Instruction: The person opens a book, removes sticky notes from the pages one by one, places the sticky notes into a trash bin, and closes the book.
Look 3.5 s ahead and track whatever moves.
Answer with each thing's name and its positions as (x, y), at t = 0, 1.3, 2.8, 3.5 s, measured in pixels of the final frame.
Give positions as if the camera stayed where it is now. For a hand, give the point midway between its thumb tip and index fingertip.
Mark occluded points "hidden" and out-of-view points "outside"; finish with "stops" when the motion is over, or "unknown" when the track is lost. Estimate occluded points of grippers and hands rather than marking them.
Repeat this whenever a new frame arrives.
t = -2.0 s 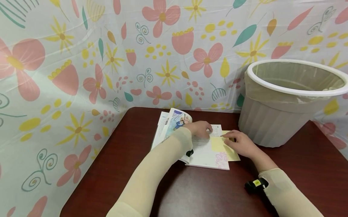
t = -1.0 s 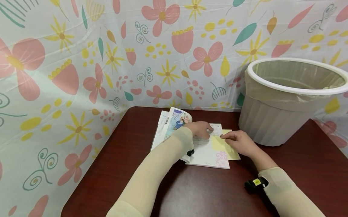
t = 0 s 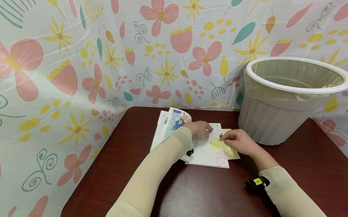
yellow sticky note: (219, 145) (220, 146) (218, 148) (229, 126)
right hand: (228, 141) (227, 143) (225, 140) (233, 114)

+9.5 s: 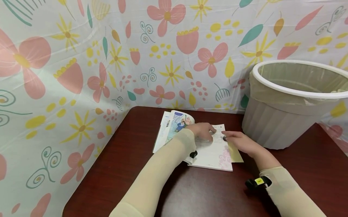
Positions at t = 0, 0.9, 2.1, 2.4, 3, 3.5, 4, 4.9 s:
left hand: (221, 136) (221, 135) (208, 138) (202, 139) (194, 138) (184, 140) unknown
right hand: (229, 135) (223, 141) (222, 144) (222, 144) (224, 140) (226, 126) (220, 114) (188, 128)

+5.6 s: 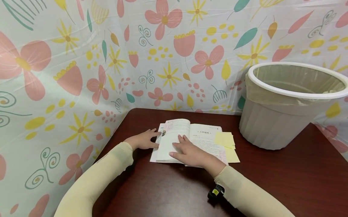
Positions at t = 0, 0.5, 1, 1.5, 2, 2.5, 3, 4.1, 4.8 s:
left hand: (166, 139) (167, 138) (173, 138) (177, 137) (184, 134) (193, 128) (204, 124) (216, 136) (217, 138)
right hand: (177, 149) (178, 153) (182, 154) (206, 145) (217, 143) (221, 140) (223, 140) (226, 138) (231, 134)

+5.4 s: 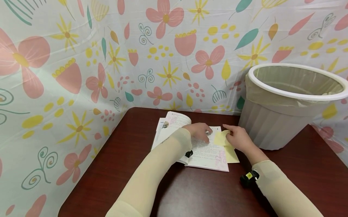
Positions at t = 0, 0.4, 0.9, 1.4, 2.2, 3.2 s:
right hand: (231, 129) (230, 128) (230, 132) (230, 134) (230, 137) (231, 126)

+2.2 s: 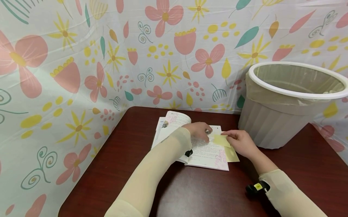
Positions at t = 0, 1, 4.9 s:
yellow sticky note: (222, 140) (223, 133) hidden
right hand: (230, 136) (231, 126) (300, 32)

